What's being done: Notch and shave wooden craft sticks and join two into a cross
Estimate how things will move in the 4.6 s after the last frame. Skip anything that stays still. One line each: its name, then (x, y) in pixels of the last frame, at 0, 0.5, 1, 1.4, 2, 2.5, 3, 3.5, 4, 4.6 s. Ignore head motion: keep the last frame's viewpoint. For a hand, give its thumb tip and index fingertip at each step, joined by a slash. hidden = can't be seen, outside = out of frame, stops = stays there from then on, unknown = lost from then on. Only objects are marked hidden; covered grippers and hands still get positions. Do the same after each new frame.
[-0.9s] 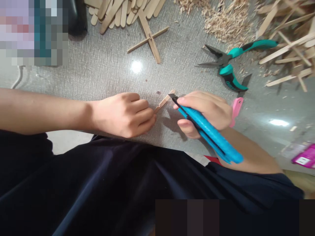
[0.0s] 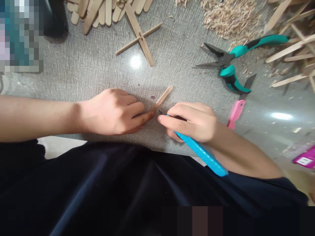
blue utility knife: (195, 146) (197, 145) (206, 140) (200, 147) (195, 146) (195, 145) (195, 145) (201, 143) (205, 146) (196, 147)
left hand: (142, 122)/(144, 115) (145, 122)/(140, 115) (146, 122)/(140, 115) (145, 122)/(144, 113) (145, 122)/(141, 114) (147, 119)/(142, 113) (146, 121)/(139, 114) (146, 120)/(141, 114) (146, 119)/(138, 114) (143, 122)/(140, 116)
right hand: (165, 117)/(159, 123) (165, 120)/(157, 122) (167, 118)/(159, 121) (165, 118)/(157, 121) (165, 120)/(158, 124) (165, 120)/(158, 122) (165, 119)/(157, 121) (166, 119)/(159, 123) (165, 118)/(158, 122) (164, 123)/(156, 124)

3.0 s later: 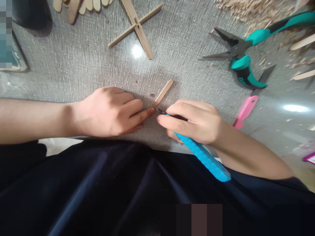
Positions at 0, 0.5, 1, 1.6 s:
blue utility knife: (196, 148) (203, 147) (207, 151) (198, 149)

